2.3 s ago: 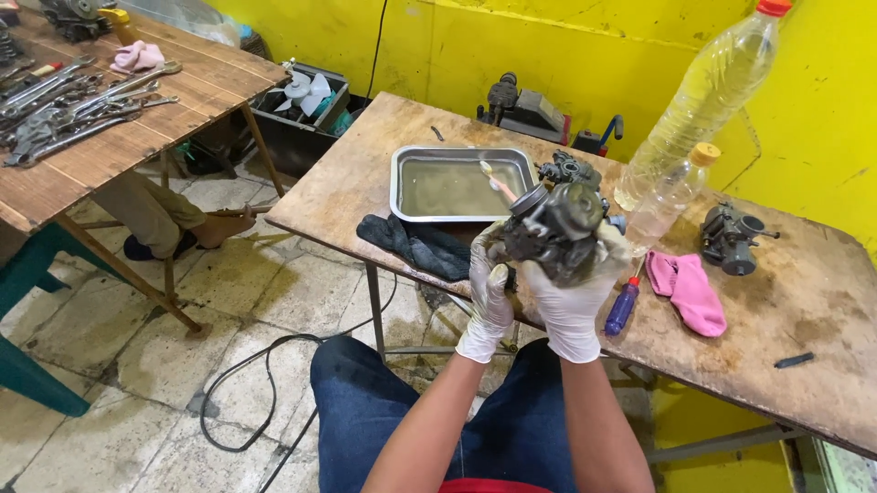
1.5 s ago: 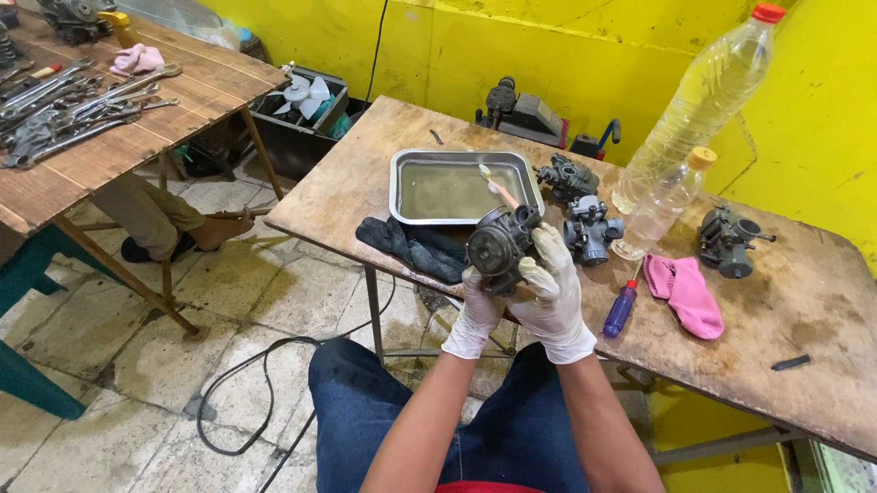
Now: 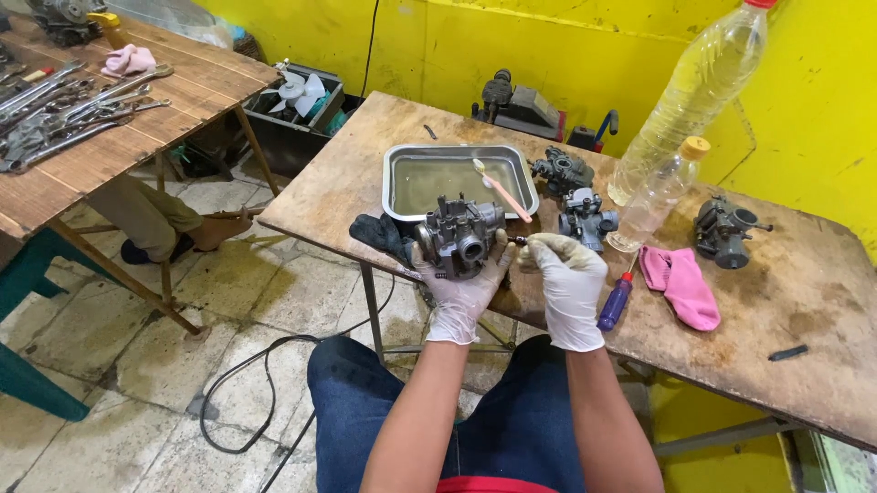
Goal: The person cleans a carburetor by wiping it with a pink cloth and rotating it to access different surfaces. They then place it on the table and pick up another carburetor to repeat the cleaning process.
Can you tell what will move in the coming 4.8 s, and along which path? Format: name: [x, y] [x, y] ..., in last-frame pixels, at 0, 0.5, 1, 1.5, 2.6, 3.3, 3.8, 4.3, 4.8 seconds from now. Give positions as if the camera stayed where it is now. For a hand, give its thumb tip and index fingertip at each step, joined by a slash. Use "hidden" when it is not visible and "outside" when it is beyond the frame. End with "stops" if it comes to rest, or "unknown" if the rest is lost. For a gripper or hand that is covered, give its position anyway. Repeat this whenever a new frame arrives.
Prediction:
purple screwdriver with red collar: [617, 299] [617, 299] [617, 299] [617, 299] [617, 299] [621, 292] [626, 328] [566, 315] [587, 297]
left hand: [418, 242]/[458, 224] [418, 242]/[461, 226] [412, 249]/[452, 233] [355, 271]/[392, 256] [416, 248]/[451, 232] [414, 249]/[465, 221] [412, 247]/[471, 215] [414, 246]/[470, 218] [416, 247]/[478, 220]
right hand: [529, 243]/[533, 234] [489, 263]/[519, 205] [469, 258]/[503, 206] [449, 266]/[487, 207] [461, 258]/[498, 206] [601, 303]/[625, 294] [625, 346]/[631, 335] [592, 338]/[579, 312] [609, 309]/[616, 292]

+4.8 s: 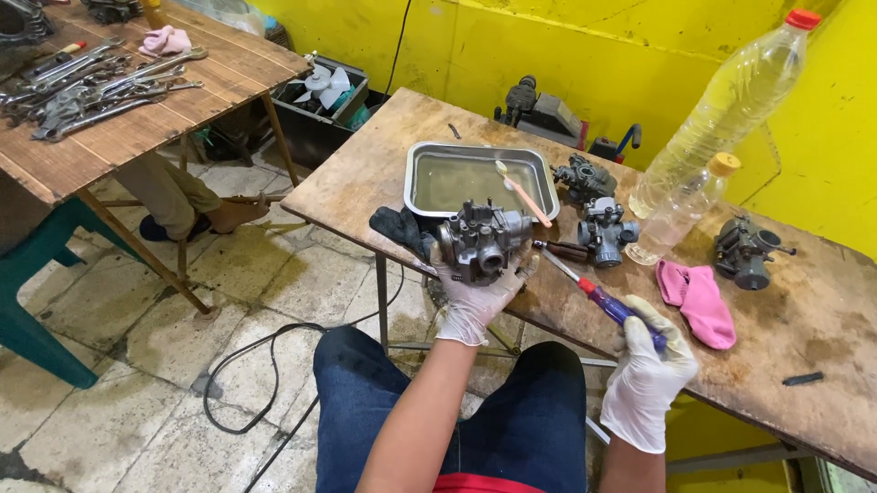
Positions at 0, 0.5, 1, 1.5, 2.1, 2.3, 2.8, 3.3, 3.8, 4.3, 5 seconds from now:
gray metal carburetor with round cap: [482, 242] [488, 248] [490, 251] [491, 256] [494, 258] [499, 260] [504, 261] [509, 255] [522, 246] [522, 244] [508, 246]
purple screwdriver with red collar: [607, 303] [613, 316] [613, 298] [593, 280] [578, 265] [600, 278] [555, 289] [553, 293] [578, 290] [573, 285] [568, 279]
left hand: [437, 242]/[500, 219] [443, 246]/[493, 222] [443, 249]/[496, 224] [445, 259]/[490, 230] [446, 266]/[491, 235] [450, 263]/[487, 235] [464, 268]/[477, 281] [486, 271]/[491, 284] [543, 287]/[494, 198] [562, 291]/[497, 200] [545, 290]/[478, 205]
right hand: [628, 317]/[636, 301] [650, 316]/[647, 307] [639, 280]/[637, 282] [612, 258]/[615, 262] [593, 248]/[598, 241] [615, 249]/[623, 233] [510, 289]/[530, 251] [515, 282]/[537, 252] [554, 278]/[550, 247] [557, 272]/[538, 262] [549, 269]/[538, 251]

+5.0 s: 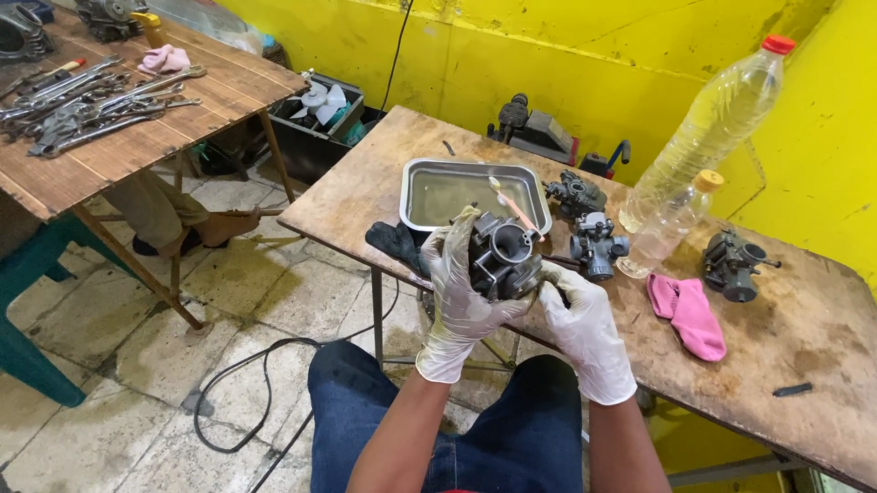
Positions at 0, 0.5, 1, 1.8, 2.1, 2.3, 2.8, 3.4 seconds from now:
gray metal carburetor with round cap: [503, 260] [499, 264] [502, 267] [522, 275] stops
purple screwdriver with red collar: [562, 293] [565, 295] [568, 286] [607, 280] [627, 237] [584, 212] [553, 207] [517, 209]
left hand: [540, 303]/[474, 221] [530, 294]/[469, 224] [530, 305]/[479, 228] [529, 319]/[533, 233] [530, 316]/[538, 233] [533, 319]/[537, 229] [539, 318]/[537, 228] [534, 319]/[531, 251]
right hand: [543, 283]/[533, 266] [534, 282]/[534, 267] [543, 274]/[544, 262] [647, 231]/[610, 232] [706, 187]/[667, 170] [640, 157]/[607, 150] [588, 154]/[562, 150] [516, 164]/[497, 174]

